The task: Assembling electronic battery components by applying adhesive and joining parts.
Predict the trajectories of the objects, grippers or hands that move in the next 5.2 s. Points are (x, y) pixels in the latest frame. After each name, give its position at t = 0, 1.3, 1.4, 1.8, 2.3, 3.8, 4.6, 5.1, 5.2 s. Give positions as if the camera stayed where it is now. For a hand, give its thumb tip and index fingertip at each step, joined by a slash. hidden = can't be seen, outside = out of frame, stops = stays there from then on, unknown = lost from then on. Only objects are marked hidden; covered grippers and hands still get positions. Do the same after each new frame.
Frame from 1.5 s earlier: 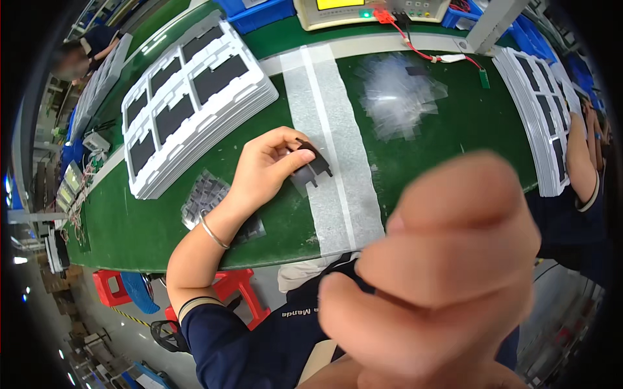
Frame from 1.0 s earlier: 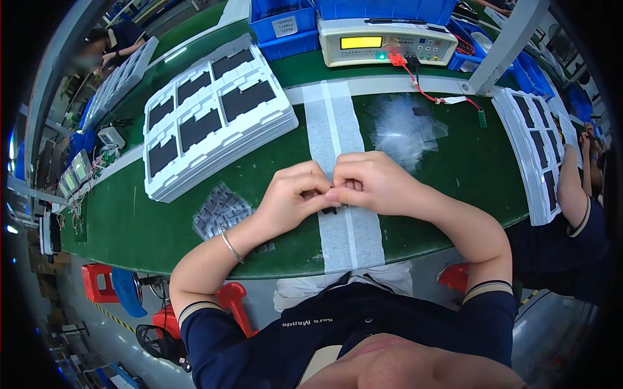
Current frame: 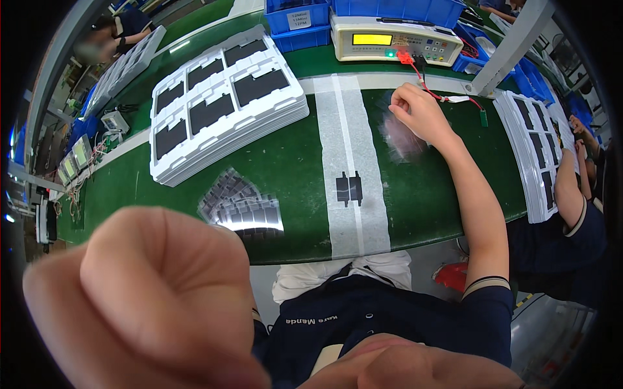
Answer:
black L-shaped battery: (244, 52) (244, 52) (244, 52) (244, 52) (244, 52) (339, 166) (340, 173) (336, 164) (345, 171)
right hand: (395, 107)/(399, 104) (390, 117)/(393, 114) (390, 117)/(393, 114) (393, 124)/(394, 120) (390, 107)/(391, 103) (345, 151)/(347, 137) (347, 169)/(351, 157) (402, 295)/(373, 283) (384, 236)/(369, 222)

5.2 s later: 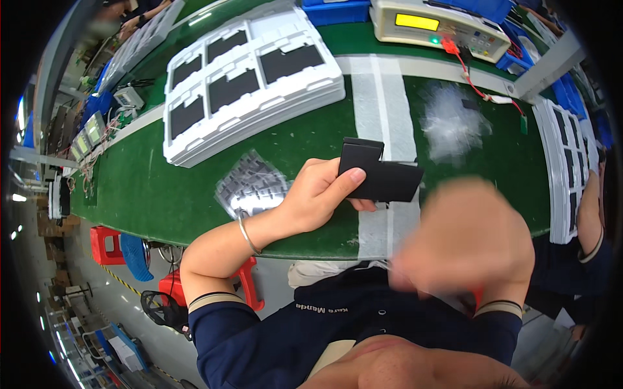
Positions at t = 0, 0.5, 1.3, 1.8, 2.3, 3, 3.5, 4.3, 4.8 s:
black L-shaped battery: (380, 176) (381, 195) (376, 177) (387, 202) (379, 168) (421, 143) (413, 186) (410, 197) (410, 197)
black tabbed adhesive sticker: (390, 197) (390, 197) (390, 197) (390, 197) (390, 197) (379, 184) (377, 183) (382, 197) (381, 196)
black tabbed adhesive sticker: (376, 191) (376, 191) (376, 191) (376, 191) (376, 191) (366, 195) (363, 174) (367, 188) (367, 187)
left hand: (353, 171)/(366, 189) (367, 189)/(359, 211) (357, 175)/(379, 183) (371, 199)/(372, 216) (352, 165)/(376, 168) (361, 211)/(374, 184) (350, 239)/(367, 199) (354, 242)/(366, 209) (354, 242)/(367, 208)
right hand: (417, 256)/(402, 237) (367, 168)/(379, 165) (388, 176)/(372, 142) (369, 175)/(373, 182) (294, 351)/(256, 377) (441, 170)/(439, 157) (427, 240)/(413, 184) (422, 238)/(405, 191) unknown

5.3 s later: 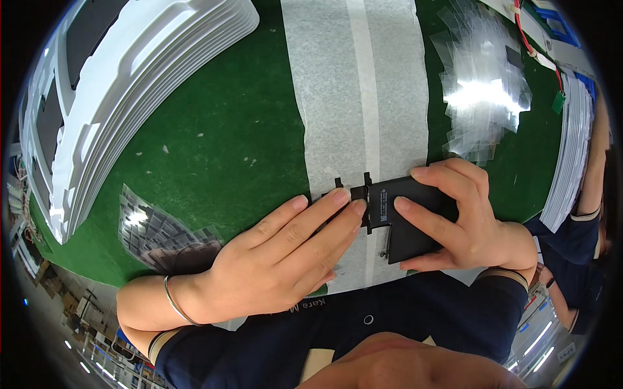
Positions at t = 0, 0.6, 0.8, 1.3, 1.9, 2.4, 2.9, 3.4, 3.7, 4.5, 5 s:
black L-shaped battery: (413, 216) (425, 227) (395, 281) (350, 304) (372, 301) (409, 314) (419, 305) (369, 315) (365, 312) (368, 308) (356, 316)
black tabbed adhesive sticker: (364, 199) (386, 202) (389, 264) (352, 309) (404, 301) (416, 324) (395, 320) (414, 312) (400, 312) stops
black tabbed adhesive sticker: (345, 185) (353, 182) (357, 214) (331, 264) (408, 178) stops
right hand: (419, 259)/(405, 205) (428, 223)/(434, 186) (417, 272)/(422, 262) (386, 306)/(396, 298) (390, 291)/(401, 282) (399, 303)/(413, 309) (407, 288)/(431, 316) (404, 324)/(426, 303) (425, 308)/(438, 307) (395, 326)/(403, 306) (403, 327)/(403, 321)

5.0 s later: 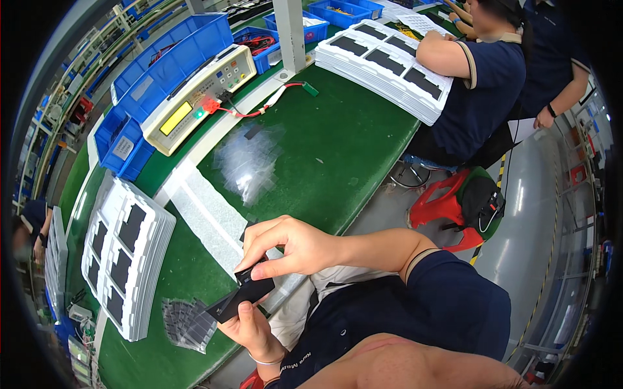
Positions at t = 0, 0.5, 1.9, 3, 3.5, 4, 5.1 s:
black L-shaped battery: (243, 294) (243, 291) (228, 294) (232, 295) (237, 293) (234, 294) (236, 300)
black tabbed adhesive sticker: (244, 273) (258, 263) (241, 260) (241, 259) (248, 258) (246, 261) (255, 269)
left hand: (239, 302)/(236, 287) (249, 297)/(250, 283) (242, 303)/(240, 286) (238, 303)/(238, 285) (240, 301)/(245, 288) (241, 301)/(239, 286) (247, 307)/(240, 293)
right hand: (257, 280)/(241, 272) (268, 278)/(248, 259) (240, 242)/(246, 253) (270, 251)/(261, 245) (266, 236)/(257, 232) (258, 257)/(257, 251) (241, 267)/(244, 268)

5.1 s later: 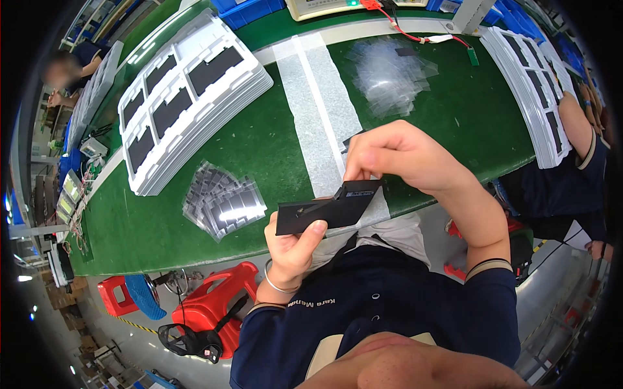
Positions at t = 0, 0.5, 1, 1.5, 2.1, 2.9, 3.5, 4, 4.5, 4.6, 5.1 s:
black L-shaped battery: (328, 209) (322, 207) (306, 199) (305, 199) (248, 189) (199, 31) (195, 38) stops
black tabbed adhesive sticker: (361, 184) (342, 180) (326, 164) (312, 164) hidden hidden hidden hidden hidden hidden hidden
black tabbed adhesive sticker: (349, 142) (349, 142) (349, 142) (349, 142) (349, 142) (333, 115) (322, 98) (325, 124) (327, 144) stops
left hand: (316, 219)/(317, 199) (318, 216)/(317, 195) (301, 215)/(304, 193) (301, 213)/(303, 188) (235, 194)/(225, 187) (196, 31)/(194, 30) (294, 80)/(296, 59) (331, 151)/(327, 147) (314, 140)/(304, 106) (284, 100)/(274, 71) (151, 71)/(154, 72)
right hand: (361, 175)/(353, 176) (352, 181)/(352, 172) (339, 133)/(341, 162) (332, 160)/(334, 159) (361, 188)/(351, 157) (370, 234)/(363, 233) (354, 111)/(339, 113) (335, 147)/(346, 138) (382, 68)/(379, 41) (386, 64)/(383, 36) (377, 85)/(371, 67)

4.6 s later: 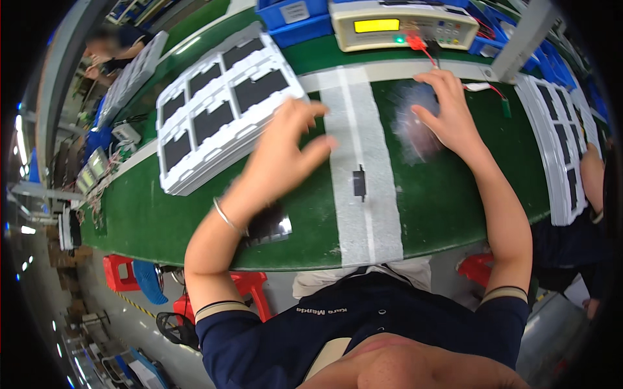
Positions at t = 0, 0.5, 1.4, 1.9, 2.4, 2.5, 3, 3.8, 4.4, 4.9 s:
black L-shaped battery: (204, 80) (207, 79) (316, 155) (345, 192) (360, 217) (360, 216) (393, 188) (410, 215) (405, 221) (405, 222)
black tabbed adhesive sticker: (359, 183) (359, 183) (359, 183) hidden hidden hidden (356, 187) (364, 200) (367, 206) (367, 208)
left hand: (321, 135)/(314, 107) (192, 75)/(194, 76) (289, 125)/(274, 100) (337, 196)/(341, 209) (345, 213)/(344, 231) (346, 214)/(345, 231) (342, 224)/(346, 182) (343, 242)/(349, 212) unknown
right hand: (420, 109)/(421, 82) (409, 130)/(406, 112) (339, 148)/(336, 122) (344, 185)/(356, 185) (349, 187)/(350, 190) (349, 189)/(351, 191) (423, 204)/(415, 188) (414, 239)/(388, 193) (406, 242)/(383, 196) (405, 241)/(383, 197)

